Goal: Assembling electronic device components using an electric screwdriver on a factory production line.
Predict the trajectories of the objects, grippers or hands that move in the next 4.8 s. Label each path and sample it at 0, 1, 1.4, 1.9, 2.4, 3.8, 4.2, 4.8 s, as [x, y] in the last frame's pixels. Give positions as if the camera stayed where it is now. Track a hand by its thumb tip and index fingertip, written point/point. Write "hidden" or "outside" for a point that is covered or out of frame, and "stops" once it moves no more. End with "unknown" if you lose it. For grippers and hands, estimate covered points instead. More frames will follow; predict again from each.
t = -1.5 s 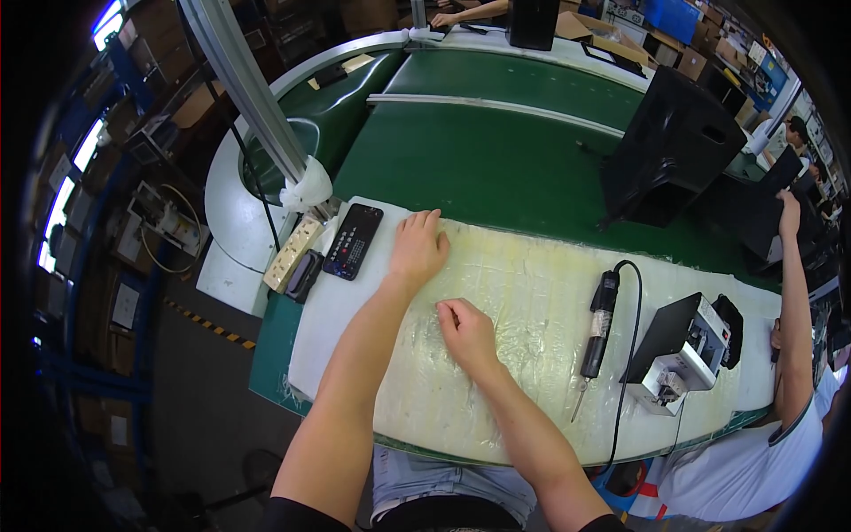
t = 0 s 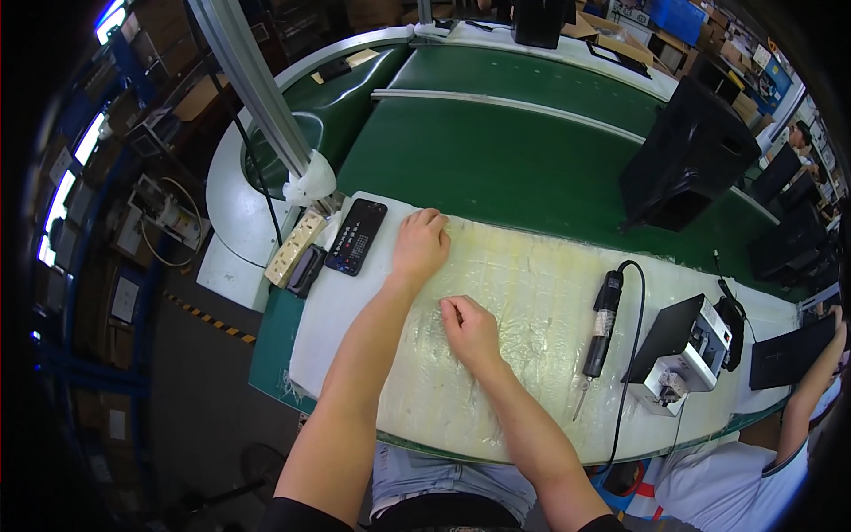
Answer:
left hand: [440, 231]/[444, 222] [442, 233]/[450, 217] [444, 234]/[450, 216] [437, 231]/[440, 216] [436, 229]/[437, 217] [434, 227]/[429, 199] [436, 228]/[432, 208] [436, 228]/[432, 209]

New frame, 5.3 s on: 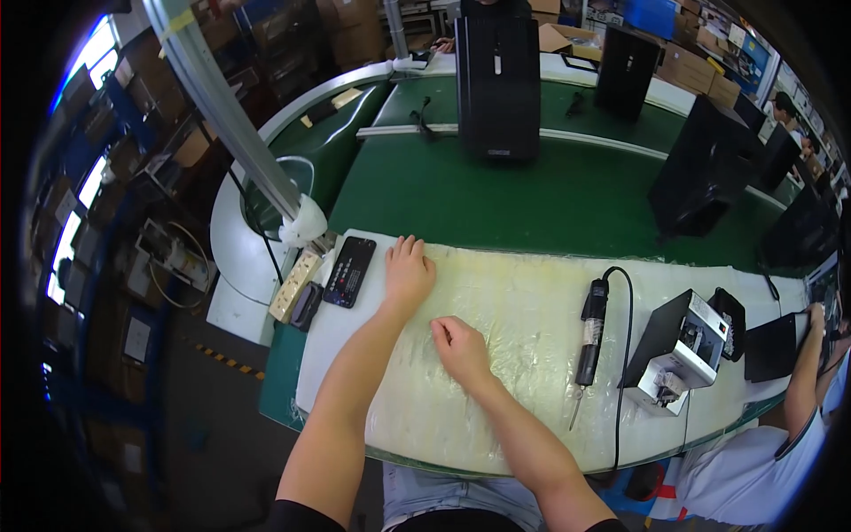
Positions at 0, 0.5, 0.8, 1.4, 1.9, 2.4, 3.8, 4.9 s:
black speaker cabinet with power cord: [499, 88] [499, 88] [514, 108] [520, 105] [526, 115] [482, 201] [485, 358] [504, 423]
black corded electric screwdriver: [592, 332] [592, 332] [592, 332] [592, 332] [592, 332] [592, 332] hidden [734, 385]
left hand: [423, 259]/[419, 242] [463, 174]/[464, 144] [521, 76]/[504, 43] [557, 90]/[535, 81] [579, 90]/[552, 65] [461, 119]/[452, 157] [340, 359]/[359, 351] [586, 384]/[574, 321]
right hand: [436, 326]/[437, 324] [432, 327]/[432, 325] [428, 328]/[429, 325] [440, 320]/[440, 322] [448, 309]/[446, 305] [542, 280]/[541, 272] [631, 309]/[644, 290] [729, 380]/[757, 368]

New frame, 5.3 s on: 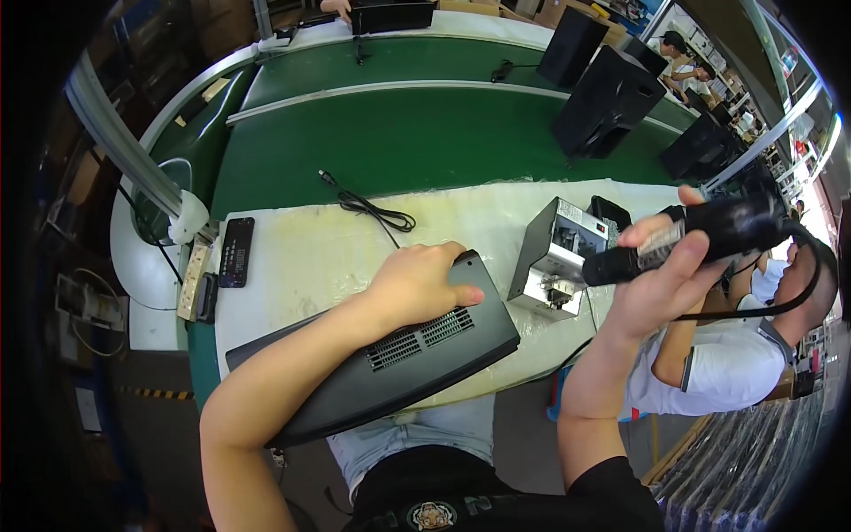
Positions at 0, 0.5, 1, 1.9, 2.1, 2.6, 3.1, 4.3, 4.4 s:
black speaker cabinet with power cord: [392, 352] [389, 357] [385, 361] [378, 352] [372, 355] [360, 369] [353, 372] [326, 354] [320, 356]
black corded electric screwdriver: [672, 242] [580, 161] [560, 154] [640, 278] [628, 273] [394, 204] [275, 209] [637, 267] [633, 266]
left hand: [479, 295]/[458, 260] [478, 299]/[456, 269] [479, 298]/[456, 270] [359, 341]/[346, 299] [360, 338]/[344, 296] [373, 338]/[357, 302] [374, 336]/[354, 309] [157, 299]/[183, 336] [144, 281]/[171, 321]
right hand: [706, 236]/[714, 201] [587, 156]/[603, 117] [537, 167]/[559, 123] [636, 277]/[665, 261] [622, 271]/[645, 256] [362, 281]/[456, 78] [247, 283]/[312, 160] [632, 271]/[659, 254] [626, 272]/[655, 253]

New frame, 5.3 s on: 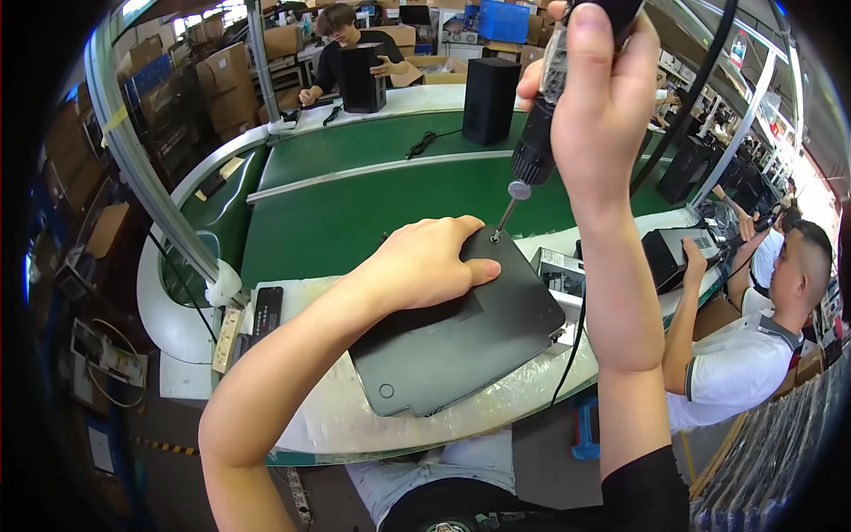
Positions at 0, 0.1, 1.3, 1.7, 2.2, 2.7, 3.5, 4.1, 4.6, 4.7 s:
black speaker cabinet with power cord: [459, 326] [467, 327] [408, 328] [407, 338] [411, 352] [407, 359] [406, 341] [405, 352] [408, 371] [408, 369]
black corded electric screwdriver: [556, 73] [574, 82] [614, 290] [612, 275] [425, 194] [391, 200] [625, 269] [623, 290] [322, 303] [310, 308]
left hand: [493, 269]/[474, 241] [502, 272]/[484, 235] [338, 227]/[354, 272] [407, 262]/[412, 274] [410, 345]/[382, 330] [407, 346]/[379, 336] [328, 399]/[301, 375] [362, 396]/[336, 379] [370, 394]/[343, 380] [373, 394]/[345, 380]
right hand: [601, 5]/outside [650, 69]/[651, 0] [600, 294]/[631, 273] [645, 270]/[632, 224] [425, 183]/[448, 142] [374, 213]/[398, 165] [621, 266]/[649, 241] [656, 284]/[632, 239] [285, 329]/[335, 218] [285, 343]/[322, 241]

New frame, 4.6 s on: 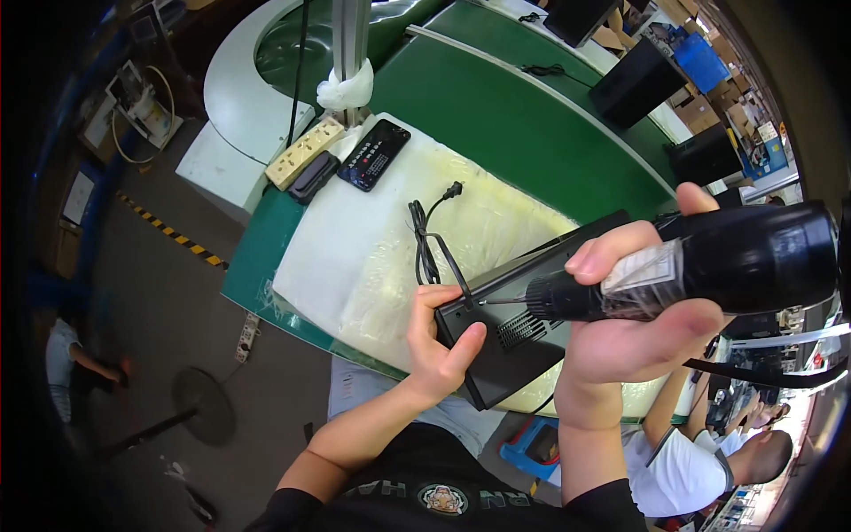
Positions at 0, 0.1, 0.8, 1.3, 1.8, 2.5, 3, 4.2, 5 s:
black speaker cabinet with power cord: [532, 326] [532, 323] [519, 330] [549, 297] [542, 305] [514, 336] [520, 329] [544, 306] [514, 282]
black corded electric screwdriver: [678, 273] [662, 265] [668, 257] [696, 386] [720, 388] [635, 298] [641, 285] [738, 314] [695, 354]
left hand: [478, 326]/[455, 292] [481, 328]/[458, 294] [479, 323]/[459, 288] [441, 313]/[430, 270] [462, 323]/[448, 280] [474, 324]/[459, 287] [475, 325]/[461, 289] [471, 311]/[458, 287] [428, 346]/[420, 303]
right hand: [727, 320]/[703, 186] [681, 317]/[679, 192] [694, 325]/[706, 200] [696, 381]/[716, 388] [750, 425]/[750, 328] [636, 377]/[639, 201] [682, 357]/[666, 190] [771, 355]/[746, 217] [718, 364]/[730, 316]

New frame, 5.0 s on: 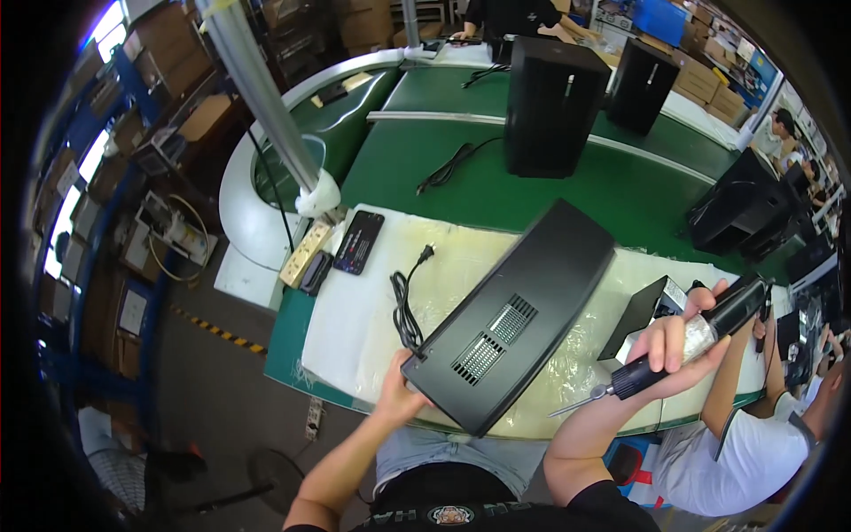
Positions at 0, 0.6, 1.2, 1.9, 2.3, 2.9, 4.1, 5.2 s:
black speaker cabinet with power cord: [512, 317] [457, 215] [425, 119] [399, 105] [411, 103] [439, 138] stops
black corded electric screwdriver: [691, 338] [685, 302] [629, 255] [612, 250] [607, 250] [593, 248] [542, 279] [542, 279]
left hand: [438, 393]/[423, 356] [407, 260]/[406, 238] [346, 113]/[363, 119] [371, 66]/[366, 97] [376, 60]/[370, 86] [374, 165]/[377, 162] [420, 260]/[427, 248] [400, 257]/[407, 239]
right hand: [725, 340]/[723, 277] [710, 307]/[707, 259] [648, 246]/[633, 227] [630, 240]/[619, 228] [622, 239]/[613, 227] [609, 232]/[600, 224] [585, 383]/[592, 368] [592, 474]/[595, 472]

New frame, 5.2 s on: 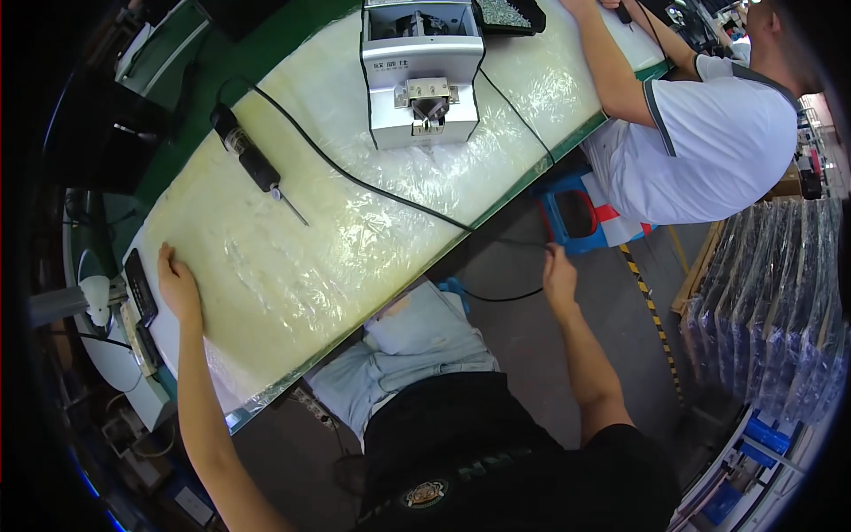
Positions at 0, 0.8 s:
right hand: [542, 253]/[544, 248] [610, 247]/[616, 243]

